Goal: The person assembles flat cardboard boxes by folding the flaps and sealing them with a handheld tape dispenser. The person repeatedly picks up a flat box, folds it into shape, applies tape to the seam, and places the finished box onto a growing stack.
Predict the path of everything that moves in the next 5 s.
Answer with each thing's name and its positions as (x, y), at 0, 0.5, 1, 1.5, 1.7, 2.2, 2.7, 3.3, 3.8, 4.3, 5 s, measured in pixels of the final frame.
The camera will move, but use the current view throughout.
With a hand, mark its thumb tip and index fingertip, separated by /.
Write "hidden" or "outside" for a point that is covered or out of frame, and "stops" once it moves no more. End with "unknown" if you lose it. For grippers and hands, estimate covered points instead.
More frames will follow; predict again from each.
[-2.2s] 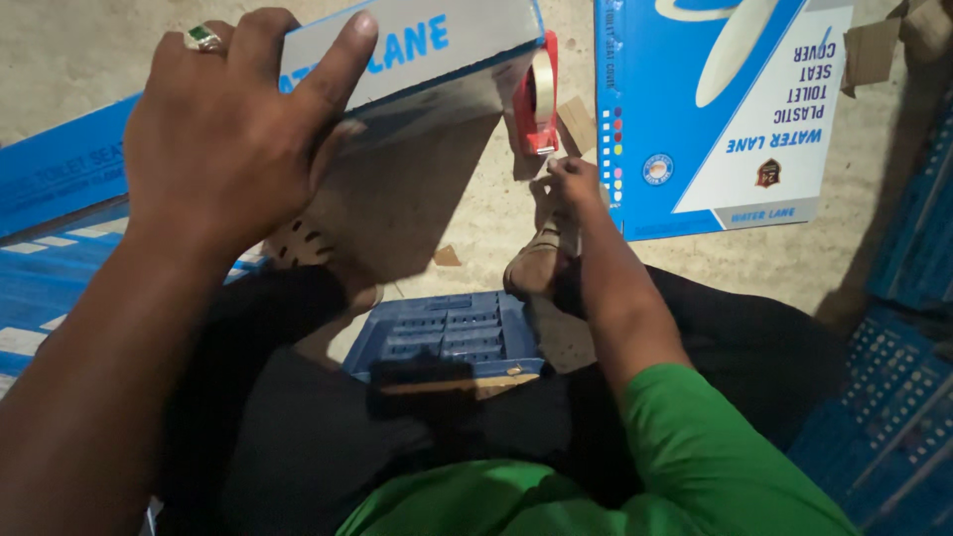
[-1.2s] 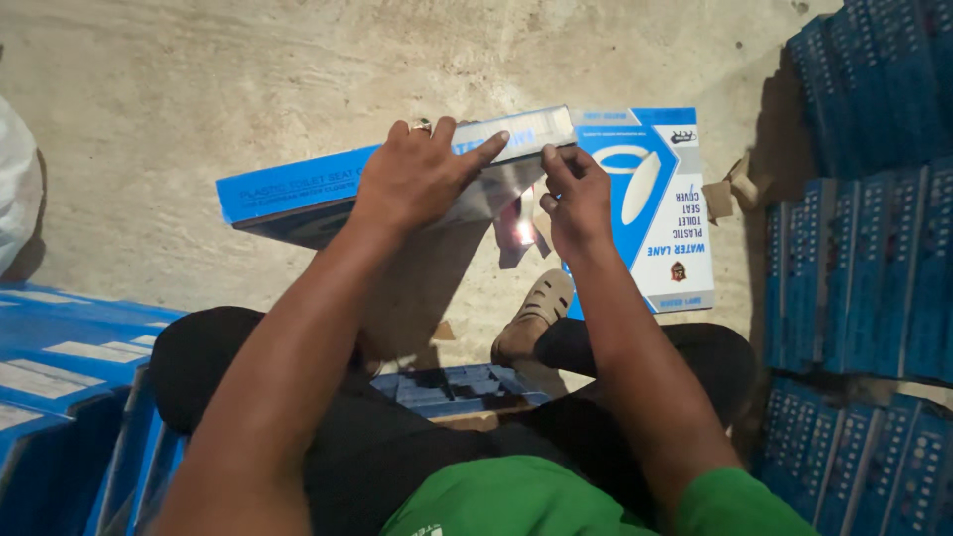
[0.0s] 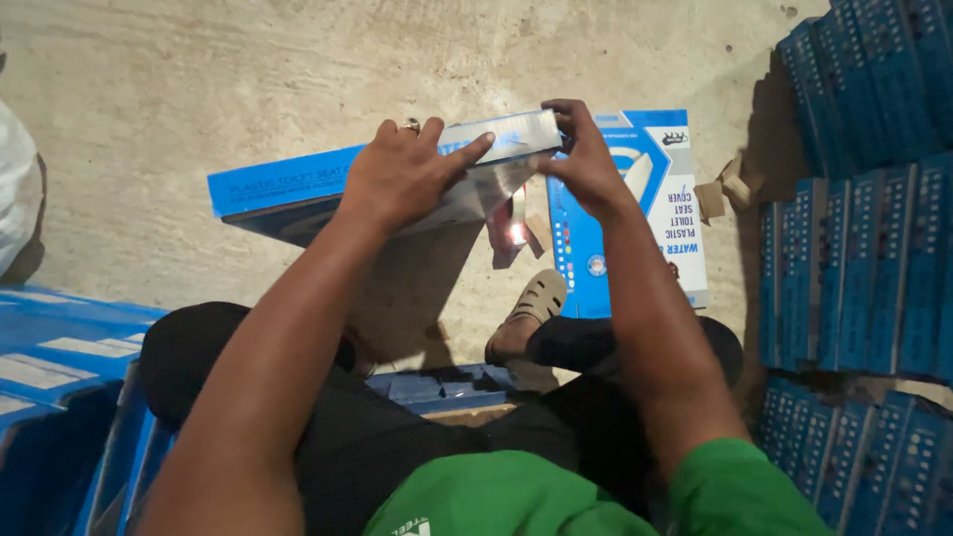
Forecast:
blue and white toilet seat cover box: (390, 186) (391, 187) (410, 136) (382, 138) (371, 141) (361, 145) (354, 153) (351, 163) (352, 153) (405, 113) (410, 103)
left hand: (456, 171)/(491, 141) (449, 163)/(488, 135) (325, 196)/(327, 125) (305, 190)/(307, 142) (298, 197)/(303, 142) (303, 190)/(301, 139) (290, 193)/(292, 145) (285, 188)/(285, 146) (298, 177)/(292, 137) (331, 167)/(327, 132) (352, 167)/(328, 138)
right hand: (519, 168)/(541, 108) (517, 162)/(541, 99) (520, 108)/(553, 27) (528, 231)/(530, 235) (515, 237)/(520, 243) (521, 230)/(527, 239) (520, 235)/(522, 247) (524, 264)/(530, 266) (497, 285)/(500, 285) (381, 154)/(388, 159) (374, 140)/(390, 154)

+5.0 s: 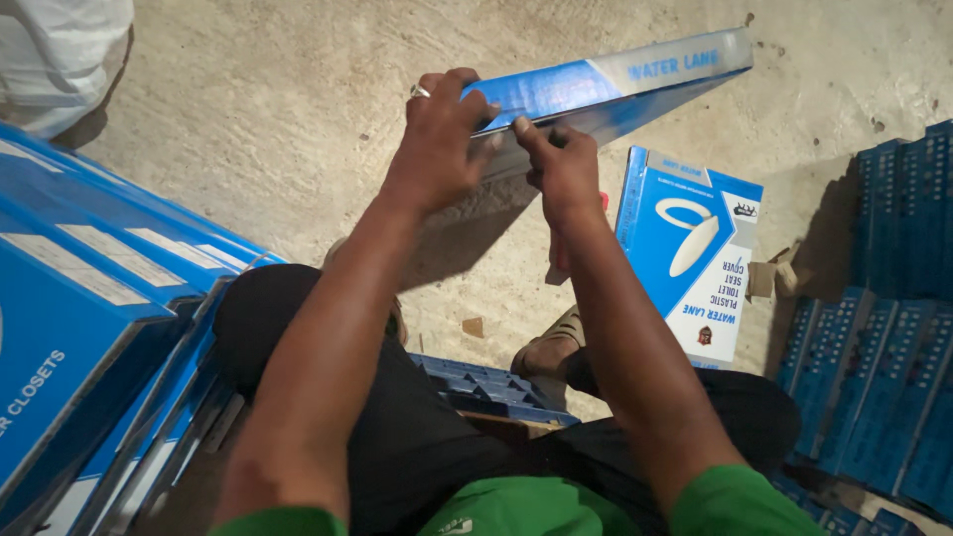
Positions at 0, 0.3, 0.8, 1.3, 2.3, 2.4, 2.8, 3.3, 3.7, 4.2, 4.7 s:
blue and white toilet seat cover box: (581, 101) (581, 108) (589, 114) (587, 106) (570, 91) (549, 95) outside outside outside outside outside
blue and white toilet seat cover box: (688, 256) (688, 256) (688, 256) (688, 256) (688, 256) (688, 256) (688, 256) (688, 256) (688, 256) (701, 271) (660, 271)
left hand: (499, 146)/(492, 109) (513, 144)/(493, 112) (509, 155)/(496, 117) (490, 148)/(492, 81) (534, 134)/(528, 70) (564, 128)/(558, 56) outside outside outside (267, 289)/(249, 291) (380, 359)/(372, 360)
right hand: (521, 124)/(526, 144) (521, 151)/(557, 152) (529, 100)/(563, 82) (517, 141)/(552, 64) (640, 296)/(647, 282) (633, 292)/(638, 277) (614, 266)/(618, 244) (588, 267)/(590, 248) (594, 272)/(595, 250) (686, 313)/(718, 317) (621, 342)/(628, 382)

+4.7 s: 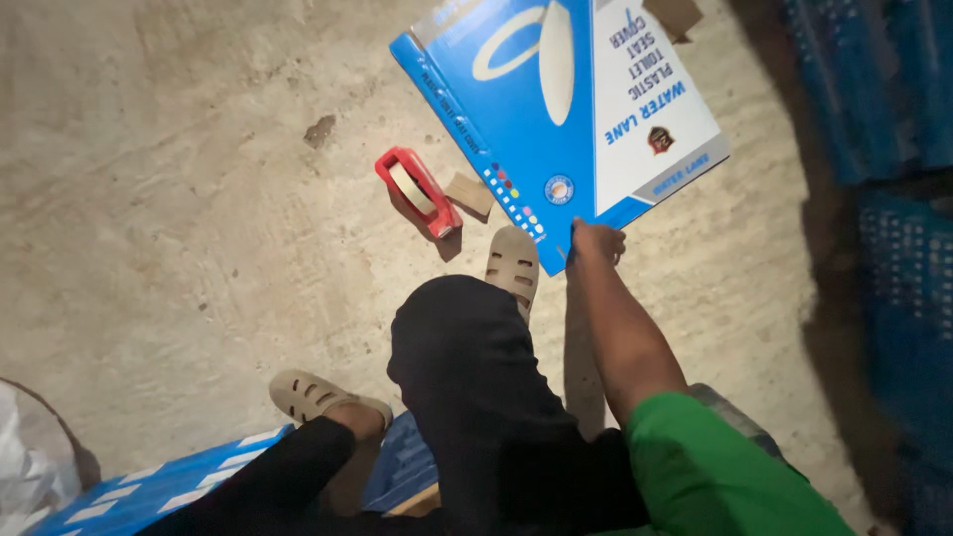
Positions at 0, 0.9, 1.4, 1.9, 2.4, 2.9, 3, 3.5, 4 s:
blue and white toilet seat cover box: (563, 97) (624, 26) outside (161, 382) (155, 288) (156, 282) (155, 282) (143, 357) (129, 337)
left hand: (376, 436)/(375, 437) (216, 492)/(203, 476) outside outside outside (41, 419)/outside (52, 423)/outside (0, 436)/outside outside
right hand: (574, 217)/(620, 240) (681, 124)/(688, 108) (681, 229)/(530, 303) (439, 239)/(417, 259) unknown

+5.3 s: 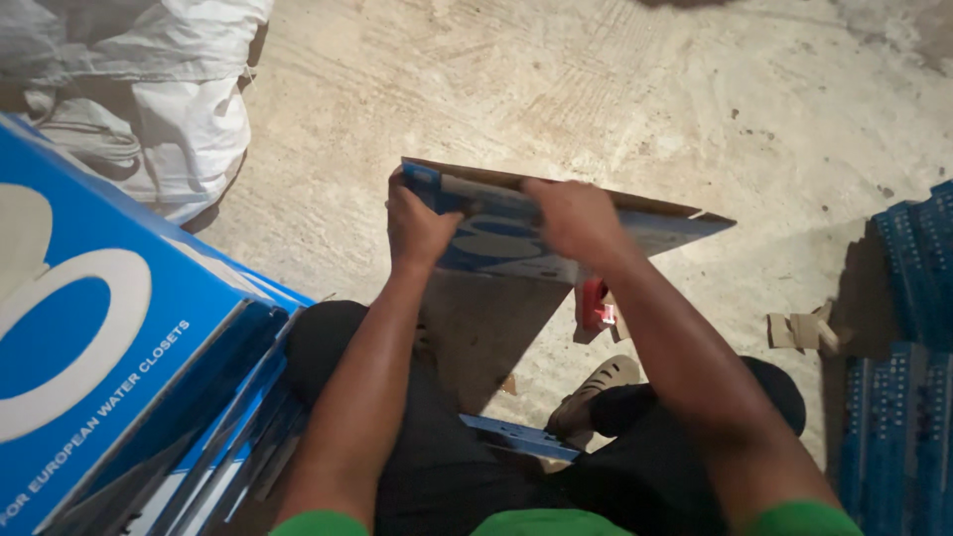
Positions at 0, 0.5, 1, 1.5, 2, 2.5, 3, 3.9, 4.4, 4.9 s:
blue and white toilet seat cover box: (543, 223) (558, 218) (544, 223) (536, 220) (527, 214) (524, 220) (527, 230) (524, 248) (531, 262) (529, 254)
left hand: (470, 205)/(401, 167) (457, 218)/(424, 171) (441, 207)/(439, 173) (429, 211)/(417, 175) (428, 195)/(392, 154) (438, 197)/(411, 158) (419, 188)/(414, 188) (447, 203)/(452, 191) (477, 262)/(474, 212) (505, 255)/(523, 201)
right hand: (547, 214)/(532, 189) (500, 207)/(474, 187) (677, 225)/(742, 157) (660, 238)/(669, 199) (649, 224)/(689, 198) (650, 205)/(666, 191) (661, 201)/(661, 195) (601, 199)/(592, 178) (575, 237)/(575, 216) (557, 253)/(560, 206)

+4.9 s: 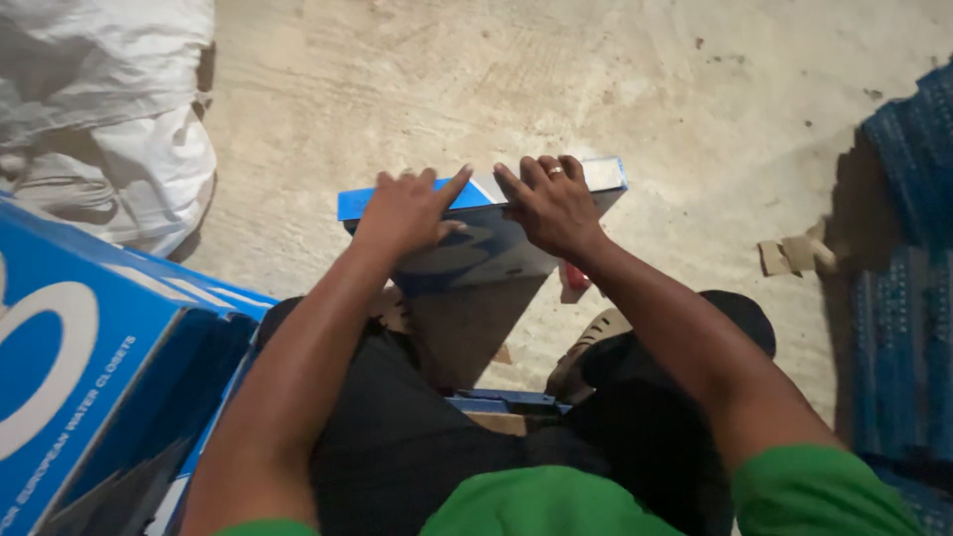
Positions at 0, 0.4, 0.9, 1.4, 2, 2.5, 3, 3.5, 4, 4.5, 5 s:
left hand: (457, 226)/(464, 170) (493, 229)/(508, 163) (544, 208)/(568, 168) (534, 202)/(559, 164) (522, 223)/(539, 179) (525, 221)/(545, 175) (524, 222)/(540, 176) (524, 221)/(538, 175) (522, 218)/(540, 182) (539, 204)/(557, 172) (550, 204)/(565, 174)
right hand: (507, 215)/(498, 167) (572, 200)/(614, 122) (586, 209)/(586, 156) (622, 239)/(624, 245) (577, 275)/(582, 277) (582, 273)/(589, 276) (584, 276)/(586, 278) (577, 299)/(581, 302) (571, 307)/(577, 311) (603, 227)/(601, 236) (605, 189)/(603, 205)

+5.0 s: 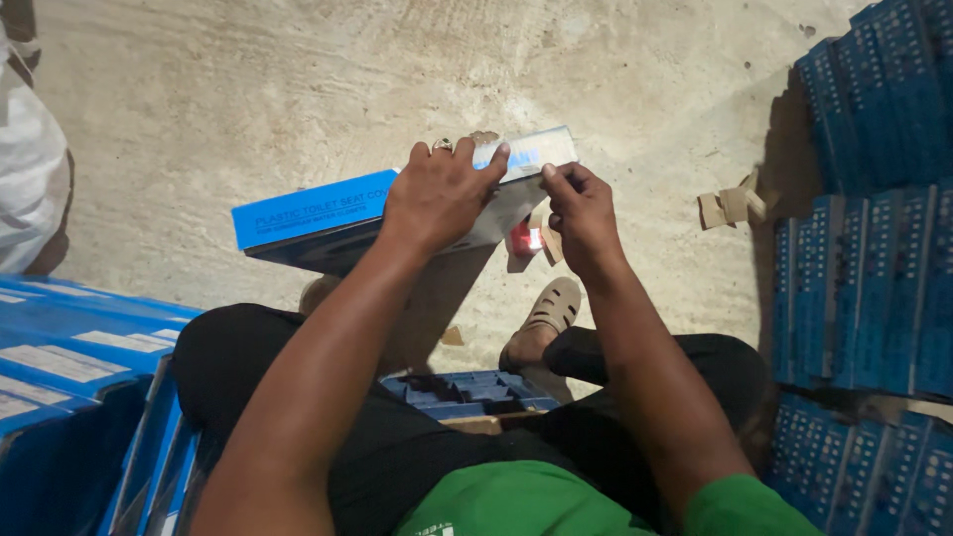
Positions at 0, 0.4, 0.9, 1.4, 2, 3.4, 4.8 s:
blue and white toilet seat cover box: (405, 205) (407, 210) (401, 211) (404, 209) (443, 156) (403, 161) (371, 186)
left hand: (487, 189)/(503, 152) (486, 190)/(503, 156) (484, 197)/(501, 157) (488, 202)/(495, 159) (367, 196)/(370, 135) (331, 216)/(322, 182) (291, 229)/(285, 192)
right hand: (548, 167)/(546, 185) (537, 176)/(551, 194) (522, 193)/(562, 131) (547, 151)/(549, 129) (560, 131)/(606, 78) (533, 240)/(541, 249) (534, 270)/(533, 277)

